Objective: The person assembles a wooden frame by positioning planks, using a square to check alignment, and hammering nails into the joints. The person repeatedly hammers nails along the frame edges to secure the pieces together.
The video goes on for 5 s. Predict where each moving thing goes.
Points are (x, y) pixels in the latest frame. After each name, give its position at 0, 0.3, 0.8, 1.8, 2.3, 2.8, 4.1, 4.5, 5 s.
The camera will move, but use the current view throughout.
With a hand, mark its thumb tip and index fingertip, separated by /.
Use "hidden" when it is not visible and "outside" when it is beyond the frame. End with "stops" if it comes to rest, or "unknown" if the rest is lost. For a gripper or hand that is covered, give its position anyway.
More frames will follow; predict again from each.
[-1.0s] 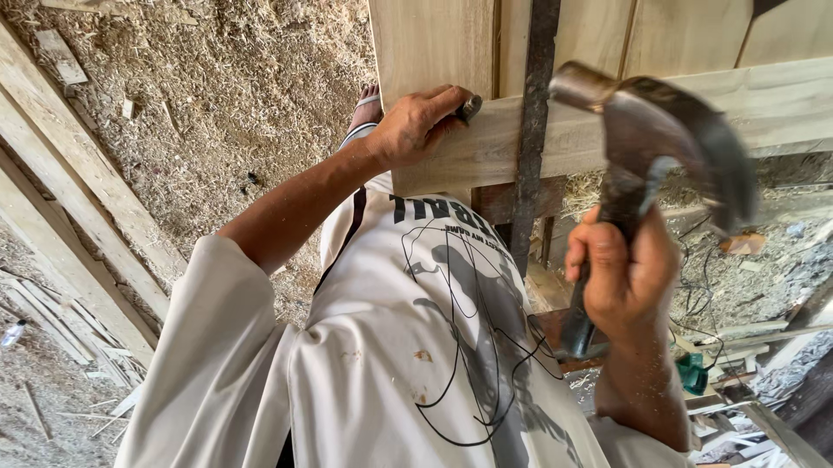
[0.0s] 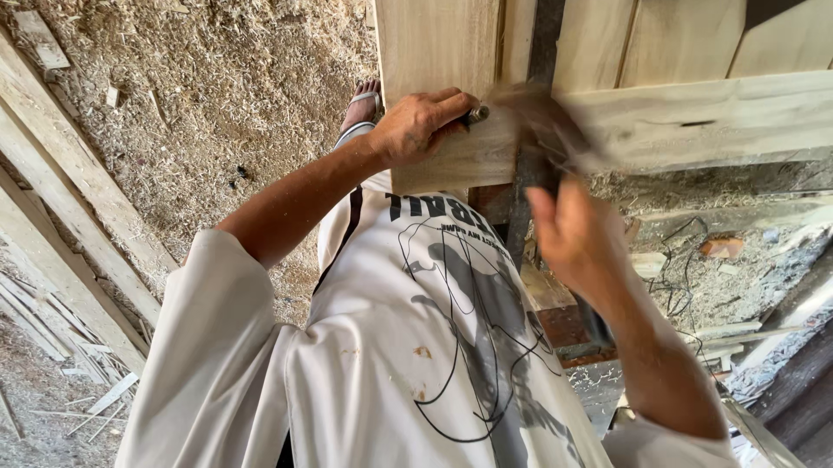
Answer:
claw hammer: (562, 175) (752, 292) (650, 200) (585, 201) (559, 189) (574, 187) (578, 230) (530, 295) (311, 306)
metal nail punch: (472, 116) (474, 110) (472, 104) (408, 21) (424, 99) (432, 105) (462, 141) (454, 128) (484, 82)
left hand: (464, 128)/(478, 107) (459, 119)/(478, 101) (460, 116)/(477, 101) (405, 41)/(411, 32) (419, 116)/(421, 99) (425, 120)/(430, 103) (441, 139)/(469, 134) (454, 139)/(465, 132) (470, 90)/(486, 88)
right hand: (548, 195)/(559, 202) (721, 277)/(667, 262) (582, 201)/(581, 211) (571, 222)/(556, 226) (545, 211)/(536, 217) (563, 209)/(557, 215) (556, 240)/(541, 245) (512, 298)/(496, 297) (292, 304)/(282, 297)

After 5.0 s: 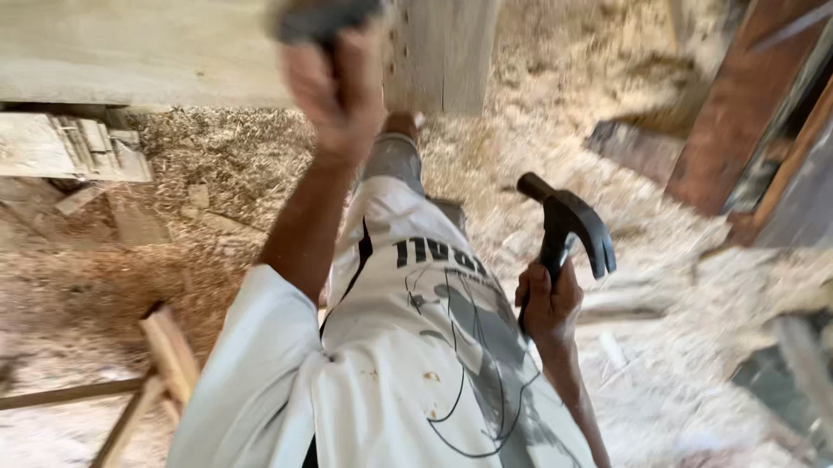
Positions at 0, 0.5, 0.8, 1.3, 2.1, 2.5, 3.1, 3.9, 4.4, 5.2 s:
claw hammer: (554, 247) (461, 241) (328, 148) (230, 140) (153, 186) (85, 175) outside (5, 124) (28, 204) outside
metal nail punch: (331, 18) (308, 139) (143, 136) outside outside outside outside outside outside outside
left hand: (342, 37)/(336, 18) (317, 168)/(314, 135) (157, 159)/(163, 143) outside outside outside outside outside outside outside
right hand: (542, 265)/(532, 268) (446, 260)/(446, 269) (313, 160)/(319, 173) (215, 151)/(225, 161) (135, 182)/(139, 197) (65, 175)/(70, 190) outside outside outside/(8, 222) outside

